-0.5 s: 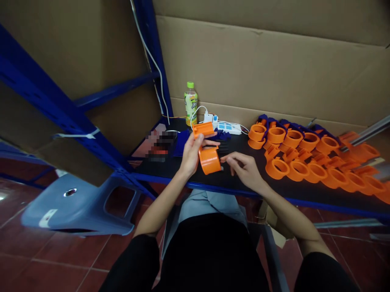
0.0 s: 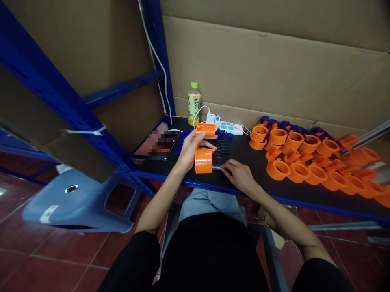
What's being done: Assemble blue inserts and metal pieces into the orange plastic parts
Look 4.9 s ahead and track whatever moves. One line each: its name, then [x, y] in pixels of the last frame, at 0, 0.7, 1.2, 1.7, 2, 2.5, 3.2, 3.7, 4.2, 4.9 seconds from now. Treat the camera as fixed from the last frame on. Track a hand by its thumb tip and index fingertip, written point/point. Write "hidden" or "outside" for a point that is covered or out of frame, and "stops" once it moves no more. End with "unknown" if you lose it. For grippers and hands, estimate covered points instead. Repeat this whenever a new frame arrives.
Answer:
orange plastic tape dispenser body: [204, 152] [202, 150] [203, 152] [205, 153] [206, 153] [204, 157] [201, 157] [200, 157] [201, 157] [203, 160]
small metal blade: hidden [222, 158] [223, 133] stops
left hand: [205, 132]/[209, 132] [200, 130]/[209, 131] [202, 134]/[212, 134] [206, 136]/[212, 134] [207, 137]/[211, 133] [208, 139]/[212, 138] [206, 139]/[209, 138] [206, 138]/[206, 138] [205, 139]/[209, 140] [210, 140]/[208, 143]
right hand: [222, 170]/[221, 169] [228, 158]/[229, 158] [228, 136]/[230, 135] [228, 138]/[230, 138] [227, 139]/[229, 139] [228, 139]/[231, 139] [228, 139]/[229, 139] [226, 139]/[229, 137] [227, 135]/[227, 133] [224, 139]/[228, 139]

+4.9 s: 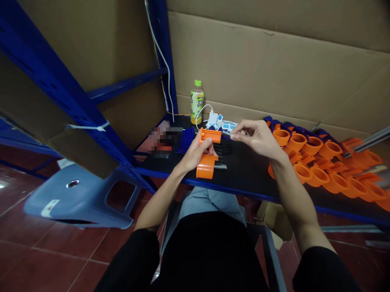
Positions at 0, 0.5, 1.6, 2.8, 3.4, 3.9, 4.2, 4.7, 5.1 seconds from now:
orange plastic tape dispenser body: [207, 158] [211, 162] [206, 154] [208, 159] [208, 158] [211, 157] [210, 157] [212, 159] [215, 160]
small metal blade: [226, 134] [219, 136] [208, 127] hidden hidden hidden hidden hidden hidden
black plastic strip: hidden hidden [227, 149] [213, 136] [211, 134] [204, 132] [202, 131] [204, 132] hidden
left hand: [214, 139]/[211, 142] [220, 143]/[215, 143] [210, 131]/[209, 134] [214, 132]/[211, 137] [213, 130]/[213, 135] [213, 133]/[209, 135] [208, 130]/[207, 132] [212, 131]/[210, 134] [213, 131]/[212, 134]
right hand: [228, 138]/[232, 138] [221, 137]/[227, 139] [232, 153]/[230, 149] [238, 135]/[231, 130] [239, 134]/[237, 132] [220, 132]/[218, 131] [218, 139]/[211, 131] [219, 142]/[212, 132] [219, 142]/[216, 135]

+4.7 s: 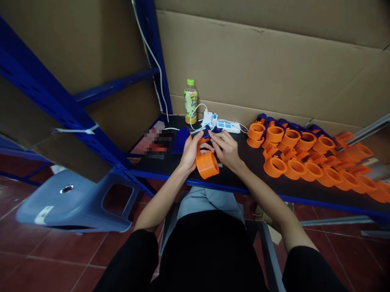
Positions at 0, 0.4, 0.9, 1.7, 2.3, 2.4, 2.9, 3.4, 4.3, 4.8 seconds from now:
orange plastic tape dispenser body: [206, 158] [209, 160] [213, 159] [194, 149] [196, 150] [197, 149] [199, 145] [194, 142] [197, 140] [197, 136]
black plastic strip: [197, 131] hidden hidden hidden hidden hidden hidden hidden [186, 127] [187, 131]
small blue plastic end cap: [207, 132] [207, 132] [208, 132] [187, 127] [188, 128] [187, 126] [182, 124] [177, 125] [190, 138] [192, 144]
blue plastic cover insert: hidden hidden hidden hidden [206, 124] [207, 123] [198, 127] [196, 129] [207, 141] [209, 138]
left hand: [205, 131]/[204, 133] [206, 131]/[206, 133] [204, 130]/[209, 133] [185, 122]/[191, 126] [187, 122]/[193, 127] [186, 122]/[192, 127] [185, 123]/[189, 124] [178, 121]/[182, 121] [202, 140]/[192, 122] [208, 148]/[193, 123]
right hand: [213, 141]/[205, 132] [213, 141]/[209, 135] [214, 138]/[209, 132] [199, 136]/[205, 130] [211, 129]/[213, 116] [213, 125]/[215, 113] [203, 135]/[200, 127] [202, 138]/[200, 130] [206, 135]/[205, 130] [208, 134]/[206, 129]

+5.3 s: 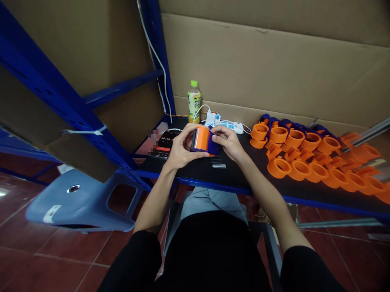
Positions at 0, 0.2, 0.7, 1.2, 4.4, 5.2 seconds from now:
small blue plastic end cap: [198, 151] [199, 150] [201, 151] [179, 130] hidden hidden
blue plastic cover insert: [213, 143] [214, 142] [217, 144] [202, 127] hidden hidden
orange plastic tape dispenser body: [363, 154] [363, 154] [363, 154] [363, 154] hidden [324, 86]
left hand: [211, 158]/[205, 130] [212, 158]/[207, 129] [215, 157]/[208, 130] [195, 127]/[189, 125] [220, 144]/[222, 144] [221, 144]/[223, 136]
right hand: [211, 137]/[210, 134] [211, 137]/[211, 134] [213, 137]/[212, 134] [210, 156]/[211, 130] unknown

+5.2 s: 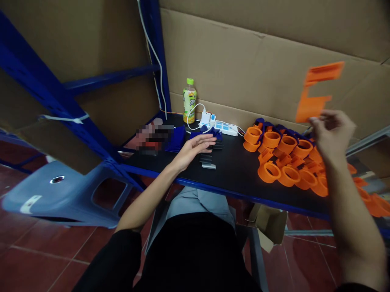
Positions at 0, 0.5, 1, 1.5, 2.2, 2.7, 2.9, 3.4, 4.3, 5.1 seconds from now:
orange plastic tape dispenser body: [317, 95] [199, 150] [197, 154] [195, 154] [195, 154] [199, 153] [198, 153] [202, 155] [199, 156] [195, 155]
small metal blade: hidden hidden hidden [208, 166] [213, 138] [215, 142] [217, 142] [218, 145] [216, 141] [213, 134]
left hand: [209, 144]/[214, 136] [202, 135]/[205, 134] [200, 131]/[203, 137] [200, 132]/[203, 138] [200, 134]/[204, 137] [203, 136]/[205, 138] [202, 138]/[205, 138] [207, 143]/[209, 143] [202, 138]/[204, 143] [199, 134]/[202, 140]
right hand: [308, 122]/[315, 114] [217, 159]/[214, 159] [210, 169]/[209, 169] [214, 167]/[213, 167] [215, 138]/[217, 140] [217, 141]/[219, 147] [219, 141]/[220, 146] [219, 144]/[220, 148] [217, 139]/[218, 146] [214, 135]/[217, 137]

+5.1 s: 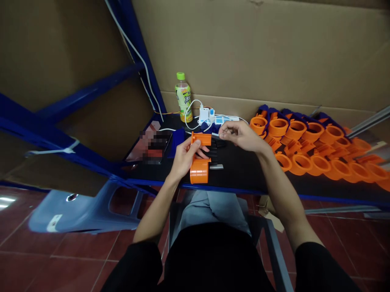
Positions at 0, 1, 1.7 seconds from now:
small metal blade: [216, 135] [201, 134] [194, 129]
right hand: [217, 137]/[221, 137] [220, 126]/[219, 129] [227, 147]/[226, 142]

